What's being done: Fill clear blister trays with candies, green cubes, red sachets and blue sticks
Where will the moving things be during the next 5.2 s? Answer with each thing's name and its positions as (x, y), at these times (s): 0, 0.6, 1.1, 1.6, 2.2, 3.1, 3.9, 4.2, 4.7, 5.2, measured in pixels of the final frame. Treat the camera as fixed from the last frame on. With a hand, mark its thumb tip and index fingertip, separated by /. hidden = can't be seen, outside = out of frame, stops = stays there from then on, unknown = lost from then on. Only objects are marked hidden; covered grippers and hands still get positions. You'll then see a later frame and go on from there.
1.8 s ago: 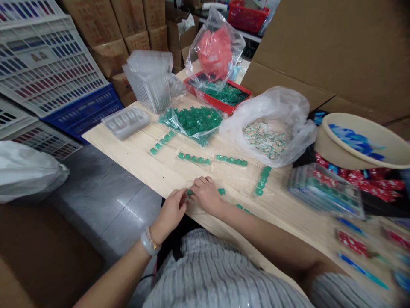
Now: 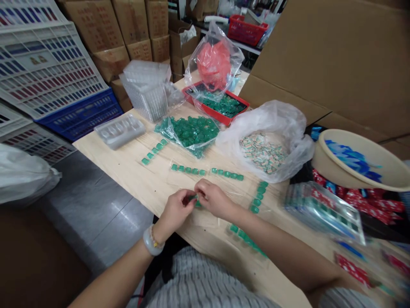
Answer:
clear blister tray with green cubes: (200, 208) (200, 207) (199, 206) (193, 208) (183, 212) (185, 209) (184, 212) stops
left hand: (194, 200)/(197, 196) (192, 206)/(194, 199) (192, 202)/(190, 199) (186, 202)/(184, 199) (179, 213)/(179, 206) (180, 207)/(181, 192) (182, 171)/(184, 169) (181, 171)/(184, 168) (186, 172)/(186, 170) (188, 171)/(187, 170)
right hand: (201, 196)/(197, 196) (220, 179)/(214, 178) (221, 179)/(216, 178) (214, 176)/(215, 180) (184, 215)/(186, 210) (190, 195)/(190, 191) (188, 176)/(186, 172) (187, 178)/(186, 170) (191, 169)/(187, 169) (190, 168)/(189, 170)

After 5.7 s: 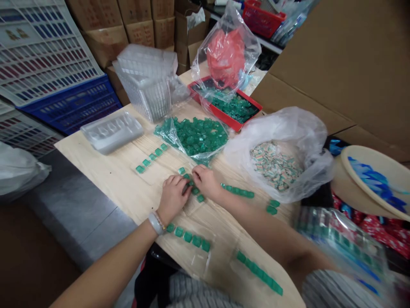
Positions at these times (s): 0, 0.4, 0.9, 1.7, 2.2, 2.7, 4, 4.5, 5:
clear blister tray with green cubes: (192, 185) (190, 186) (191, 176) stops
left hand: (191, 187)/(190, 184) (189, 187)/(189, 178) (183, 190)/(186, 182) (191, 187)/(194, 181) unknown
right hand: (196, 173)/(192, 175) (217, 150)/(215, 147) (249, 97)/(247, 94) (247, 105)/(245, 103) (234, 117)/(230, 115) (249, 99)/(248, 102) (247, 90)/(250, 90) (249, 89)/(252, 91) (249, 93)/(246, 91)

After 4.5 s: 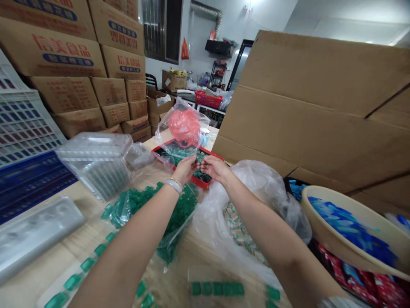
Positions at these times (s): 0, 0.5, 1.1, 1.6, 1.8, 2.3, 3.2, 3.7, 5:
small green plastic piece: (198, 163) (199, 160) (199, 162) (185, 172) (186, 175) (182, 184) hidden hidden hidden
left hand: (198, 155)/(198, 159) (198, 155)/(198, 159) (201, 160)/(200, 163) (188, 173)/(189, 174) (186, 176)/(186, 175) (182, 181)/(186, 182) (178, 205)/(171, 215) (185, 175)/(189, 181) (162, 160)/(180, 162)
right hand: (202, 158)/(206, 160) (204, 160)/(201, 158) (199, 164)/(198, 166) (187, 174)/(186, 177) (193, 171)/(190, 173) (204, 164)/(201, 162) (214, 164)/(211, 165) (209, 161)/(207, 159) (190, 162)/(187, 161)

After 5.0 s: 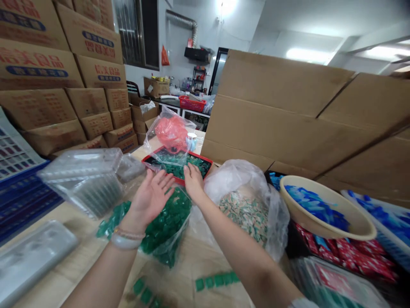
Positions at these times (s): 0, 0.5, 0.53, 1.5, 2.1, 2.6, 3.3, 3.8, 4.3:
clear blister tray with green cubes: (266, 292) (266, 292) (266, 292) (266, 292) (266, 292) (266, 292) (266, 292) outside outside
left hand: (156, 170)/(173, 170) outside outside outside unknown
right hand: (182, 169)/(179, 167) (274, 276)/(268, 283) (293, 299)/(284, 294) unknown

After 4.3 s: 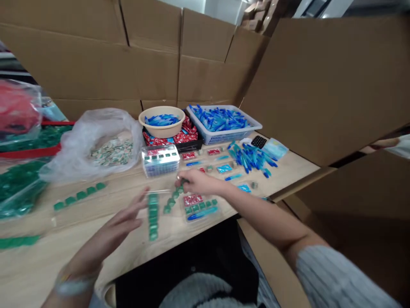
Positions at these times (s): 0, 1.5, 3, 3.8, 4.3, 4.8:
clear blister tray with green cubes: (154, 216) (171, 198) (193, 159) (193, 157) (191, 160) (195, 163)
clear blister tray with green cubes: (173, 198) (195, 174) (203, 170) stops
left hand: (140, 221)/(144, 202) (175, 184)/(178, 180) (198, 166)/(194, 160) (195, 160)/(197, 161) (193, 164)/(195, 165) (194, 165)/(196, 169)
right hand: (182, 184)/(174, 187) (202, 166)/(197, 160) (201, 157)/(199, 152) unknown

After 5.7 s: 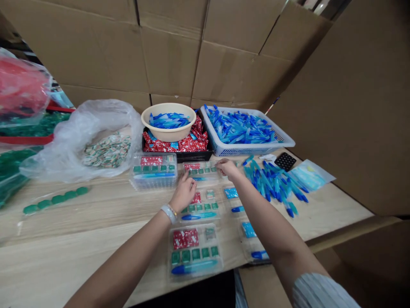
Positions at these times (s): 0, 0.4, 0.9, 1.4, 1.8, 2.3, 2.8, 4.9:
clear blister tray with green cubes: (202, 171) (224, 175) (220, 199) (198, 175) (195, 173) (199, 176) stops
clear blister tray with green cubes: (56, 201) (56, 201) (56, 201) (56, 201) (56, 201) (56, 201) (56, 201) (279, 248)
left hand: (195, 183)/(197, 186) (208, 197)/(210, 200) (209, 197)/(206, 204) (200, 184)/(201, 187) (196, 190)/(195, 194) (186, 199)/(187, 204) outside unknown
right hand: (215, 165)/(215, 164) (236, 181)/(239, 183) (243, 189)/(238, 188) (215, 170)/(216, 172) (213, 169)/(213, 172) (202, 175)/(201, 174) outside (292, 238)/(284, 231)

